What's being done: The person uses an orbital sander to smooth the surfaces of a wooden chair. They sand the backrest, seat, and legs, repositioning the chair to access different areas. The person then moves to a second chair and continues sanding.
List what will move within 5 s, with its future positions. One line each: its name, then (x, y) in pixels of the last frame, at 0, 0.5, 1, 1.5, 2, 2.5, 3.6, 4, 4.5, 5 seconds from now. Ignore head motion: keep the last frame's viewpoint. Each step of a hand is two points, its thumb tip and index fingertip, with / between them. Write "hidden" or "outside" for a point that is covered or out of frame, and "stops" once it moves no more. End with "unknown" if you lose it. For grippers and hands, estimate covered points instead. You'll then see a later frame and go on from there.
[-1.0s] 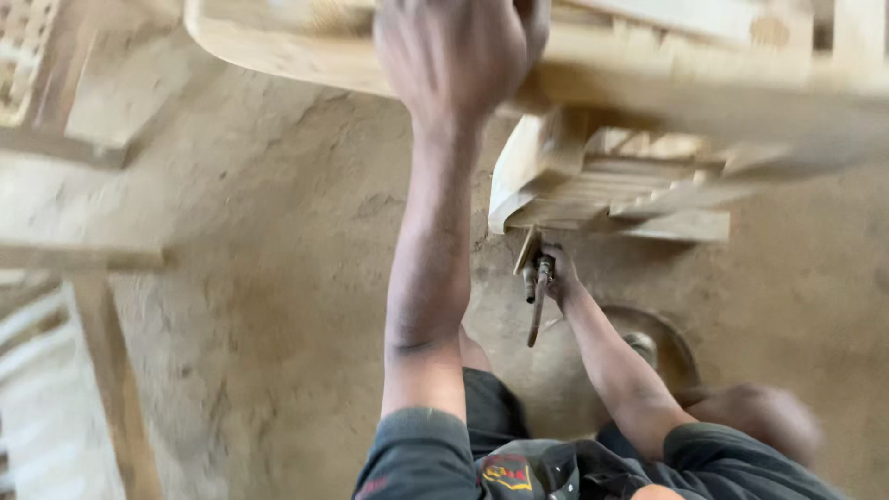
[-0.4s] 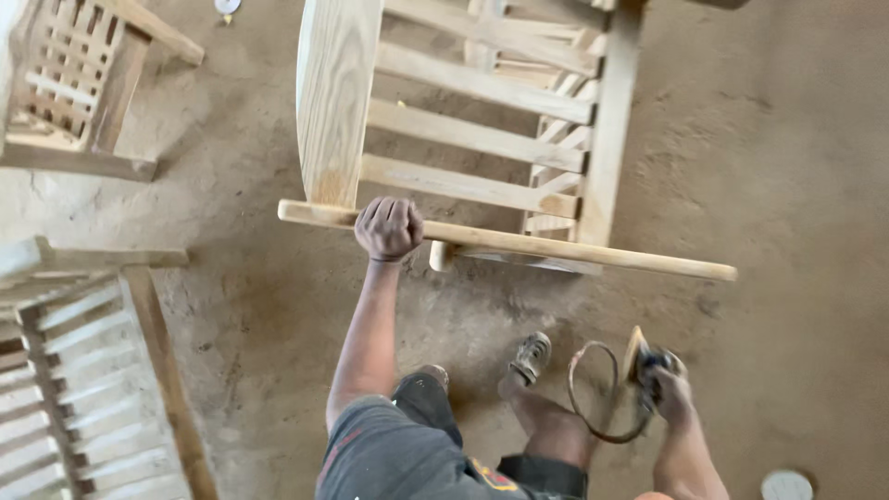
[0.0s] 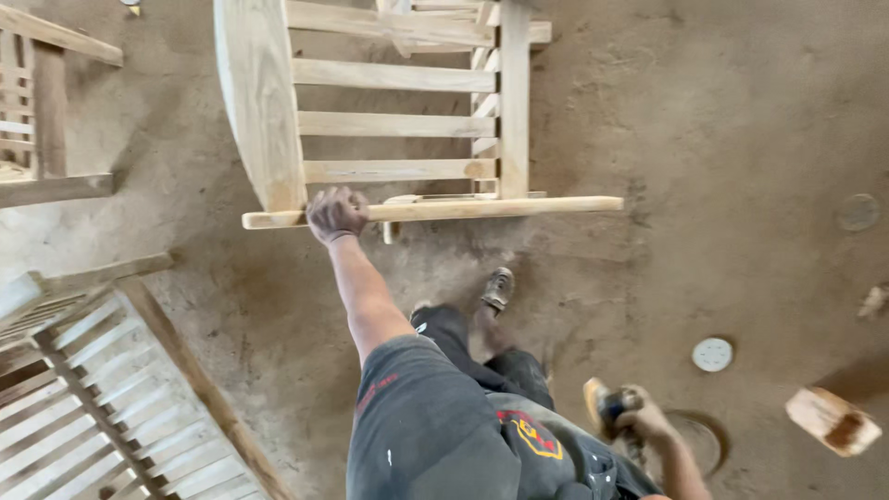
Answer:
wooden slatted chair: (403, 118) (379, 94) (369, 97) (401, 117) (351, 114) (362, 86) (435, 133) (416, 156) (514, 136) (514, 136)
orbital sander: (608, 410) (696, 407) (841, 311) outside outside (826, 289) (817, 221) outside outside outside
sander air hose: (706, 433) (761, 441) (821, 385) outside outside (843, 362) outside hidden hidden hidden
left hand: (354, 190)/(349, 200) (404, 188)/(380, 197) (647, 215)/(614, 211) (624, 162)/(610, 174) (584, 176)/(591, 178) (551, 195)/(567, 193) (529, 323)/(544, 316) (584, 278)/(599, 277) (676, 44)/(671, 86) outside
right hand: (612, 418)/(612, 378) (660, 405)/(668, 376) (826, 323)/(875, 296) (884, 259)/outside outside (795, 304)/(818, 261) (798, 251)/(788, 185) (883, 152)/(874, 94) outside outside

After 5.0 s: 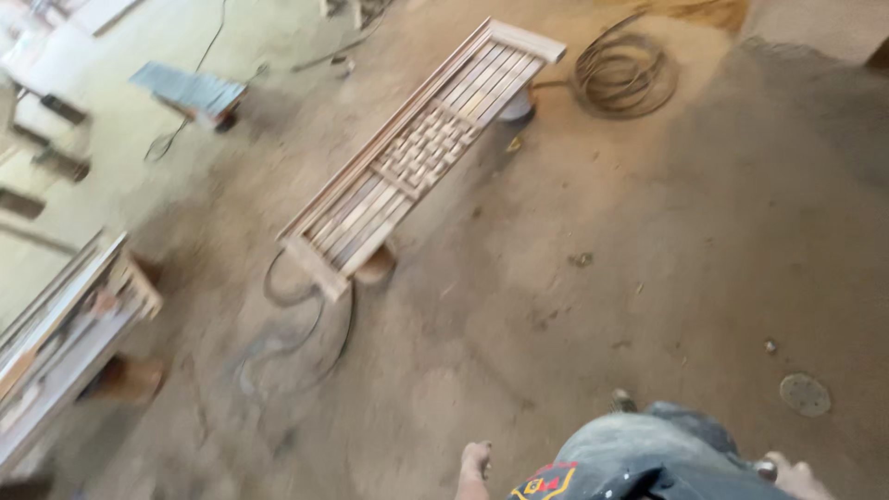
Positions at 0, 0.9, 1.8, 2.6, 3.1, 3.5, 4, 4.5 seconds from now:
orbital sander: (764, 471) (810, 269) hidden hidden (308, 284) (422, 283) (471, 334) (444, 431)
sander air hose: hidden outside (480, 243) (418, 234) (453, 213) (511, 255) (576, 340) (560, 391)
left hand: (490, 421)/(488, 438) (635, 222)/(627, 221) (550, 270)/(565, 276) (505, 175)/(510, 170) (460, 199)/(462, 213) (429, 253)/(431, 258) (469, 301)/(469, 306) (459, 386)/(465, 383)
right hand: (748, 468)/(774, 441) (765, 269)/(827, 279) unknown

